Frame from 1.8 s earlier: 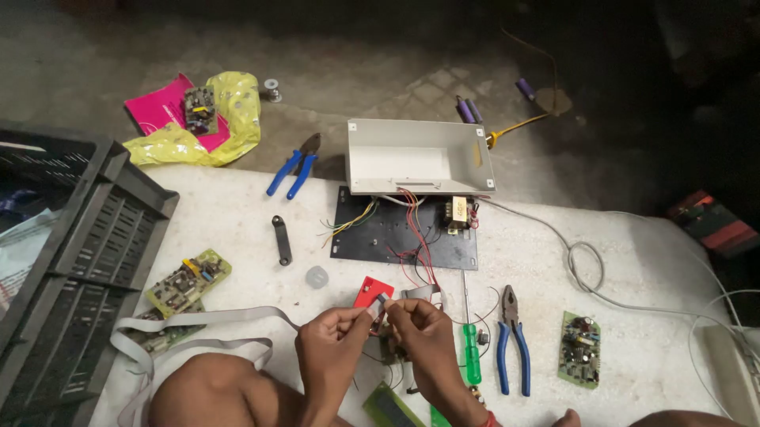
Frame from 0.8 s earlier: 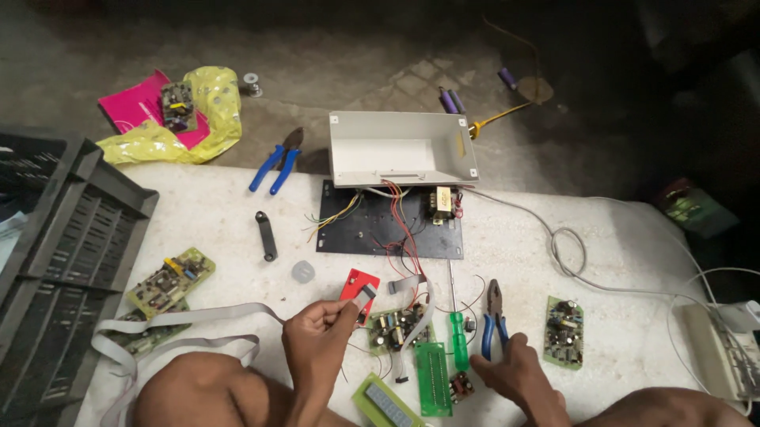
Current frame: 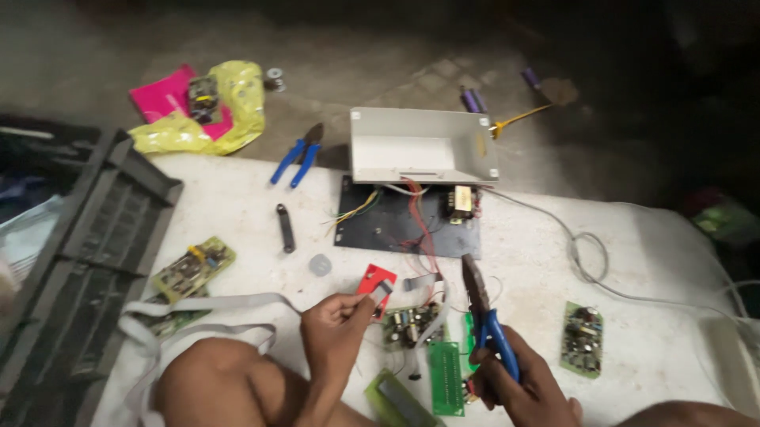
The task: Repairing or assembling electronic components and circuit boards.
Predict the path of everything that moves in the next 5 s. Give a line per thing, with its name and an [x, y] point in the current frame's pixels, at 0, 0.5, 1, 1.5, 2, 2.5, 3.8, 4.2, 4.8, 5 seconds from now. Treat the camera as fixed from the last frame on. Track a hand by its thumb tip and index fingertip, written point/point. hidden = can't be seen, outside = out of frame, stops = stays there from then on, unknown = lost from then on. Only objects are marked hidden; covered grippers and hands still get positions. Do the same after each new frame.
large blue-handled combination pliers: [488, 318] [425, 328] [413, 316] [415, 317] [419, 323] [409, 320] [416, 325] [425, 317] [405, 323] [403, 323]
long grey ribbon cable with black connector: [229, 301] [216, 303] stops
right hand: [484, 361]/[480, 349] [424, 356]/[428, 338] [422, 341]/[422, 325] [428, 345]/[425, 319] [428, 347]/[428, 315] [421, 346]/[424, 318] [421, 350]/[425, 323] [426, 342]/[431, 317] [416, 342]/[417, 315] [416, 344]/[418, 319]

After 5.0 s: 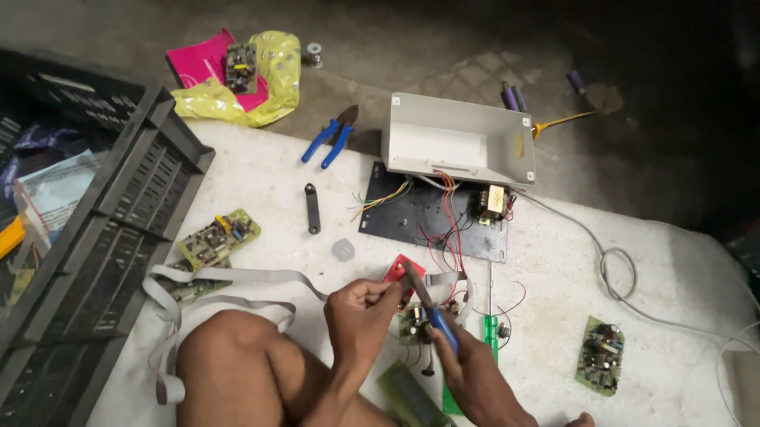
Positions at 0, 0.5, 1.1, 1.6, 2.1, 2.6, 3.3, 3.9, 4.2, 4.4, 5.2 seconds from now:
large blue-handled combination pliers: [432, 314] [452, 307] [523, 317] [524, 327] [524, 333] [516, 331] [508, 329] [521, 328] [513, 346] [510, 353] [463, 324]
long grey ribbon cable with black connector: [247, 275] [247, 273] [275, 288] [265, 292] [258, 297] [265, 292] [266, 292] [266, 286] [270, 288] [271, 287] [264, 291]
left hand: [397, 287]/[397, 286] [396, 286]/[394, 288] [473, 376]/[470, 367] unknown
right hand: [441, 337]/[443, 313] [455, 328]/[450, 318] [507, 354]/[486, 334] [509, 377]/[489, 354] [494, 378]/[493, 352] [492, 383]/[480, 359] [472, 380]/[475, 357] [459, 370]/[479, 336] [456, 382]/[478, 351] [450, 385]/[477, 354] [463, 364]/[456, 354]

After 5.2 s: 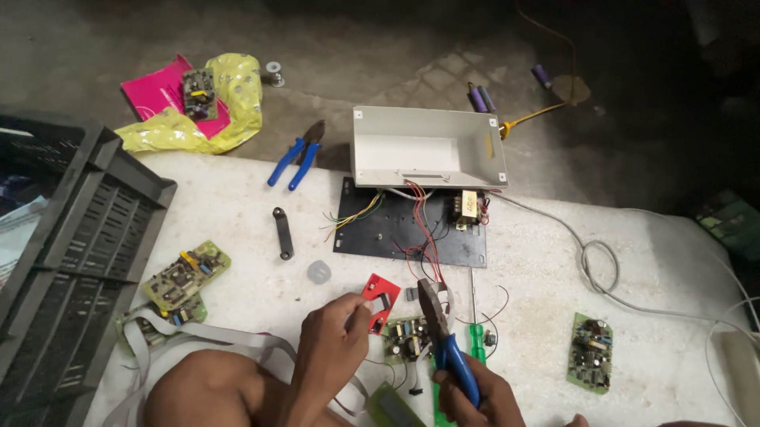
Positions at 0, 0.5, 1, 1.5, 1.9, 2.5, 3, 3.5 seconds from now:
large blue-handled combination pliers: [445, 342] [433, 335] [426, 328] [414, 320] [415, 322] [435, 313] [467, 312] [532, 362]
long grey ribbon cable with black connector: [228, 338] [221, 334] [218, 335] [217, 339] [219, 339] [222, 335] [220, 334] [231, 323]
left hand: [365, 306]/[366, 311] [369, 298]/[361, 299] [367, 298]/[362, 301] [368, 296]/[362, 302] [368, 300]/[360, 301] [369, 298]/[362, 302] [385, 324]/[378, 306] [435, 385]/[435, 385]
right hand: [448, 385]/[441, 374] [432, 359]/[439, 332] [428, 357]/[434, 318] [419, 344]/[422, 307] [419, 348]/[422, 311] [433, 348]/[437, 313] [451, 347]/[445, 335] [460, 394]/[480, 361]

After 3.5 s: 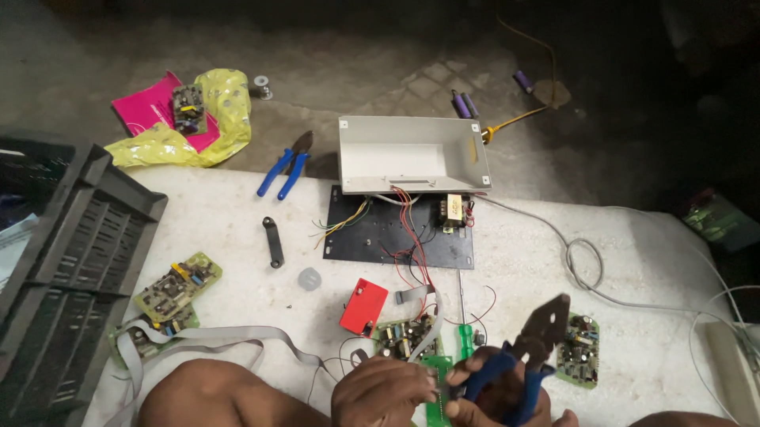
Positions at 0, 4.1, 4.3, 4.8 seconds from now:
large blue-handled combination pliers: [522, 359] [500, 375] [501, 374] [486, 364]
long grey ribbon cable with black connector: [223, 332] [249, 338] [248, 336] [244, 341]
left hand: [426, 385]/[425, 385] [404, 420]/[418, 390] [406, 417]/[417, 388] [404, 410]/[402, 390]
right hand: [453, 394]/[472, 361] [510, 384]/[463, 383] [508, 380]/[461, 379] [453, 399]/[463, 363]

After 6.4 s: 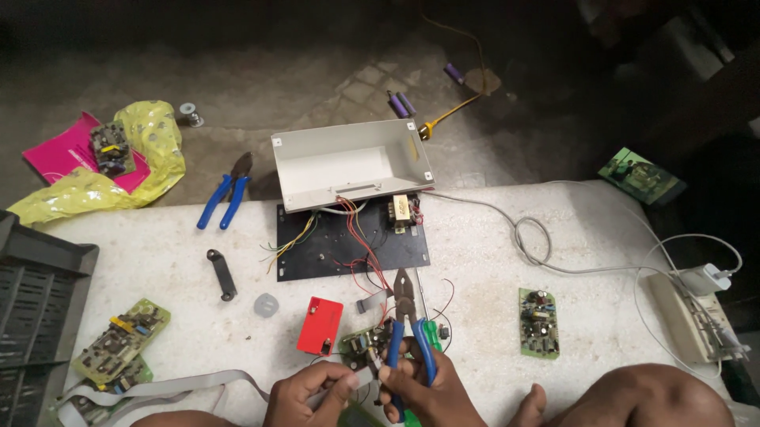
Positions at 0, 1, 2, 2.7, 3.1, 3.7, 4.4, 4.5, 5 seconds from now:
large blue-handled combination pliers: [407, 324] [398, 333] [371, 340] [356, 334] [363, 332] [362, 330] [356, 334] [366, 323] [370, 332]
long grey ribbon cable with black connector: [189, 383] [176, 383] [147, 395] stops
left hand: [351, 380]/[353, 379] [303, 329]/[305, 327] [308, 322]/[306, 314] [301, 324]/[297, 320] [301, 325]/[284, 312] [299, 325]/[284, 314] stops
right hand: [383, 372]/[386, 358] [400, 356]/[395, 353] [377, 370]/[386, 329] [367, 364]/[366, 322] [371, 363]/[375, 319] [369, 360]/[373, 321] [364, 362]/[367, 323] [371, 351]/[378, 316] [378, 361]/[381, 322]

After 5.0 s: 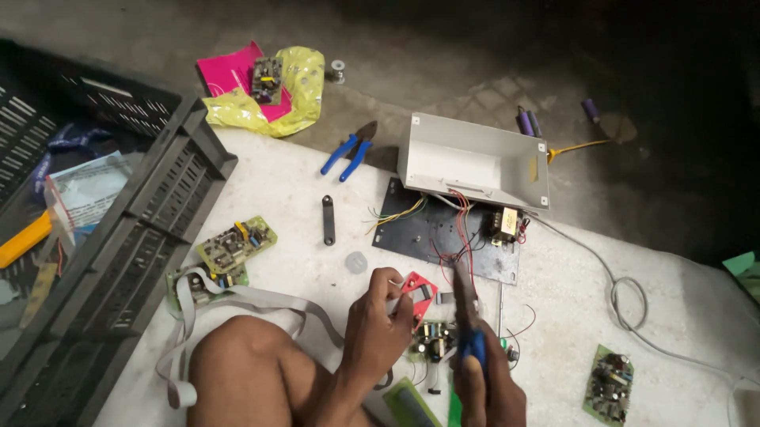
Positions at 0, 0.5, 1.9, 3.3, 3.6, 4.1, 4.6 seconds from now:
large blue-handled combination pliers: [470, 329] [468, 334] [461, 331] [521, 317] [573, 341] [560, 363] [560, 363]
long grey ribbon cable with black connector: [271, 298] [272, 298] [268, 299] [268, 302] [273, 309] [281, 333] [283, 320]
left hand: [407, 294]/[397, 279] [409, 294]/[397, 280] [406, 297]/[396, 282] [404, 303]/[398, 290] [438, 351]/[431, 321] [463, 409]/[474, 413] outside/[489, 425]
right hand: [474, 358]/[481, 323] [468, 359]/[473, 326] [463, 358]/[475, 327] [526, 338]/[526, 315] [566, 355]/[582, 339] [507, 422]/[505, 371] [492, 420]/[491, 394]

